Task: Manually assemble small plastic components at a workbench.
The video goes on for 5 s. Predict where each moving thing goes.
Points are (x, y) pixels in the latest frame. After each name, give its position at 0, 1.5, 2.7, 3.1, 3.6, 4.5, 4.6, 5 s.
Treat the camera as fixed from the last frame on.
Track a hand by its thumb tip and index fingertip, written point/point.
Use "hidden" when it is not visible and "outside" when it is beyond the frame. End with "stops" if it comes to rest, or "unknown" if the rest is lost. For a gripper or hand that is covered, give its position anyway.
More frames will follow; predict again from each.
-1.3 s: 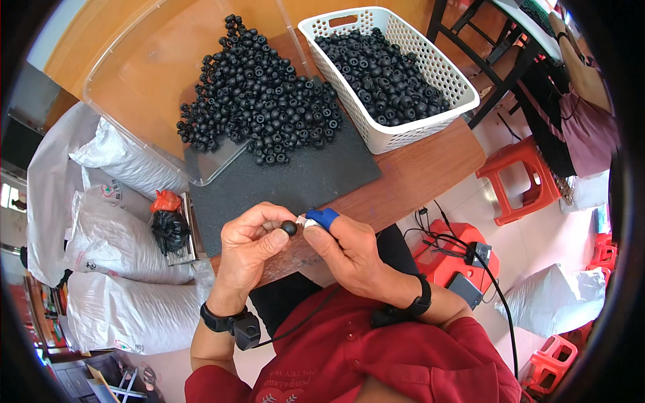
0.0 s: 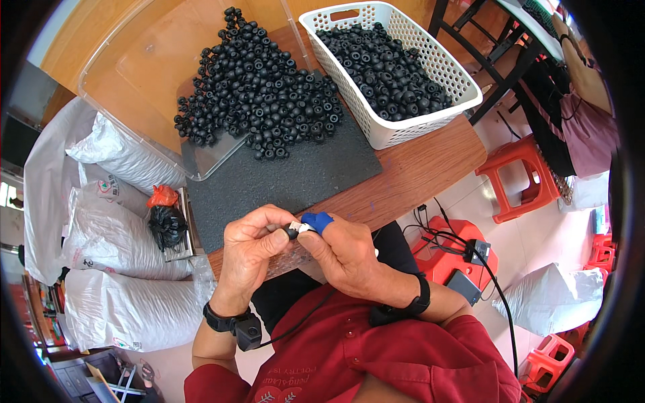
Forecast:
white-handled trimming knife: (305, 228) (323, 214) (322, 217) (323, 215) (320, 212) (303, 214) stops
small round black plastic part: (290, 232) (305, 179) hidden hidden hidden hidden hidden hidden
small round black plastic part: hidden hidden hidden (257, 178) (298, 211) (287, 216) stops
left hand: (289, 235)/(295, 221) (305, 180)/(308, 173) (261, 160)/(253, 151) (255, 181)/(260, 168) (292, 214)/(299, 196) (276, 216)/(289, 205) stops
right hand: (302, 238)/(315, 240) (317, 222)/(316, 230) (317, 227)/(315, 228) (317, 226)/(315, 226) (304, 219)/(310, 222) (303, 220)/(314, 229) (302, 221)/(313, 230) (300, 226)/(312, 230)

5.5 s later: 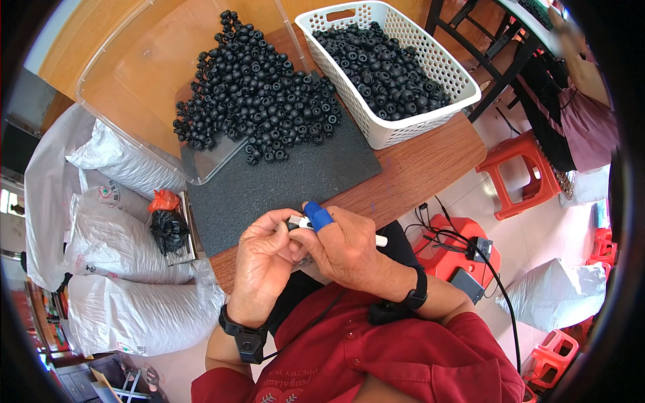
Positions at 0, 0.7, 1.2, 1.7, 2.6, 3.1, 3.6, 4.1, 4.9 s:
white-handled trimming knife: (305, 224) (315, 217) (323, 204) (332, 212) (319, 218) (320, 218) (318, 219) (313, 216) (309, 222)
small round black plastic part: hidden hidden hidden hidden (248, 161) (255, 171) (259, 178) (273, 212) (293, 227)
left hand: (281, 222)/(296, 213) (282, 222)/(296, 213) (287, 216)/(302, 206) (315, 39)/(322, 40) (254, 166)/(243, 159) (255, 179)/(252, 167) (258, 184)/(258, 169) (273, 215)/(279, 201) (290, 230)/(295, 215)
right hand: (296, 234)/(312, 217) (301, 228)/(307, 230) (311, 215)/(313, 223) (323, 220)/(327, 230) (310, 228)/(316, 233) (311, 227)/(314, 231) (308, 229)/(313, 233) (313, 222)/(316, 227) (304, 232)/(317, 234)

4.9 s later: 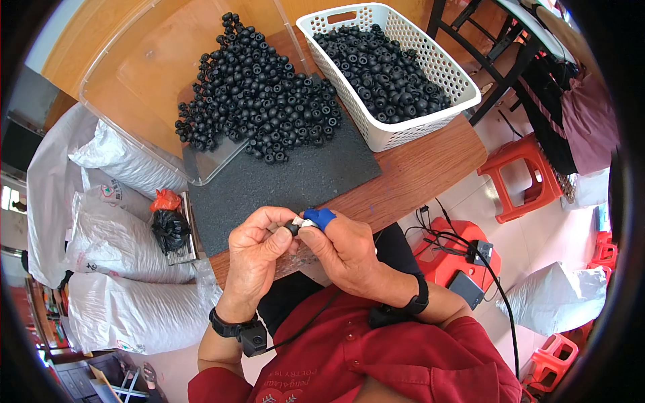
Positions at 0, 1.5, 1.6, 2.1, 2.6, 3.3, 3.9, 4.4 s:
white-handled trimming knife: (307, 224) (311, 232) (314, 222) (324, 216) (328, 211) (322, 219) (311, 218) (306, 224)
small round black plastic part: (291, 229) (292, 234) (291, 232) (306, 166) hidden hidden hidden hidden
left hand: (288, 232)/(294, 217) (283, 229)/(298, 228) (283, 227)/(298, 226) (302, 161)/(310, 159) (251, 134)/(256, 125) (277, 176)/(274, 167) (286, 228)/(290, 213) (288, 234)/(294, 219)
right hand: (302, 233)/(315, 235) (297, 244)/(314, 234) (298, 236)/(312, 228) (315, 223)/(318, 231) (321, 218)/(325, 226) (316, 227)/(311, 224) (309, 225)/(317, 232) (302, 232)/(317, 237)

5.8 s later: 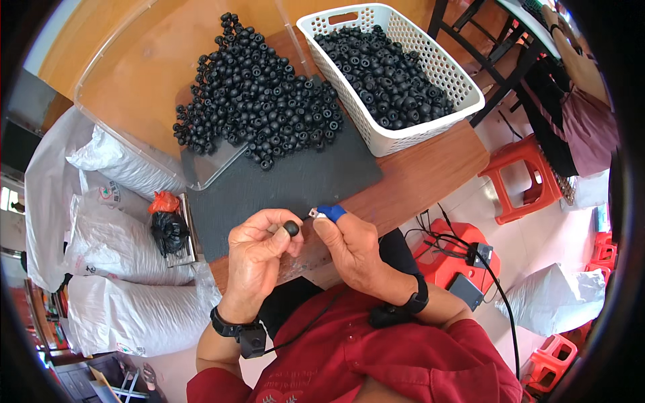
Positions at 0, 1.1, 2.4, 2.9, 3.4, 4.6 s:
white-handled trimming knife: (319, 216) (314, 226) (320, 227) (307, 224) (309, 226) (304, 241)
small round black plastic part: hidden (254, 161) hidden (284, 227) (293, 231) (293, 236)
left hand: (287, 231)/(296, 219) (255, 169)/(250, 159) (272, 195)/(273, 193) (278, 226)/(280, 214) (286, 234)/(291, 219) (285, 237)/(288, 227)
right hand: (316, 223)/(322, 228) (316, 233)/(318, 233) (315, 234)/(329, 238) (307, 231)/(320, 237) (307, 235)/(319, 238) (296, 249)/(315, 248)

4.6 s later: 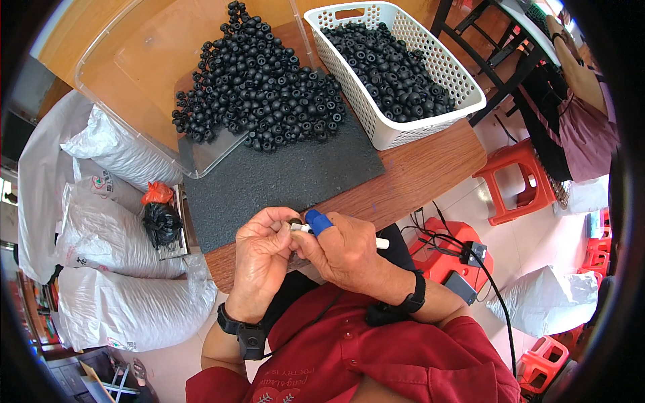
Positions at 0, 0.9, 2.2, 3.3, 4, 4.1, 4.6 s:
white-handled trimming knife: (306, 229) (325, 216) (312, 223) (311, 212) (311, 212) (310, 212) (310, 218)
left hand: (287, 223)/(290, 214) (330, 58)/(332, 44) (256, 155)/(250, 150) (278, 202)/(293, 196) (282, 209)/(297, 203) (283, 210)/(296, 204) (285, 217)/(299, 208)
right hand: (297, 237)/(317, 236) (318, 225)/(334, 230) (310, 230)/(314, 223) (309, 221)/(317, 226) (307, 220)/(318, 226) (306, 222)/(317, 226) (302, 228)/(320, 225)

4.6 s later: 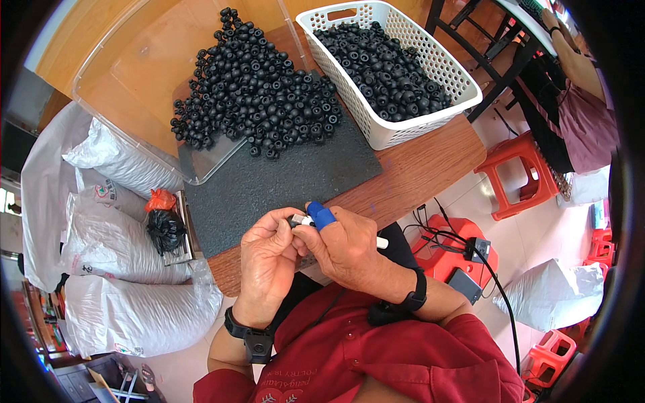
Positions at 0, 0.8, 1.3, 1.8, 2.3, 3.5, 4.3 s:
white-handled trimming knife: (307, 221) (321, 208) (331, 203) (324, 208) (324, 207) (311, 212) (306, 218)
small round black plastic part: (292, 222) (315, 165) hidden hidden hidden hidden hidden
small round black plastic part: hidden hidden hidden (254, 155) (257, 175) (283, 221) (290, 224)
left hand: (282, 220)/(296, 211) (307, 159)/(319, 159) (311, 46)/(307, 17) (258, 161)/(254, 149) (255, 175)/(256, 163) (277, 220)/(288, 210) (281, 223)/(290, 210)
right hand: (299, 231)/(317, 228) (316, 216)/(328, 227) (328, 208)/(337, 219) (321, 215)/(332, 225) (321, 215)/(332, 224) (311, 220)/(320, 227) (303, 227)/(314, 229)

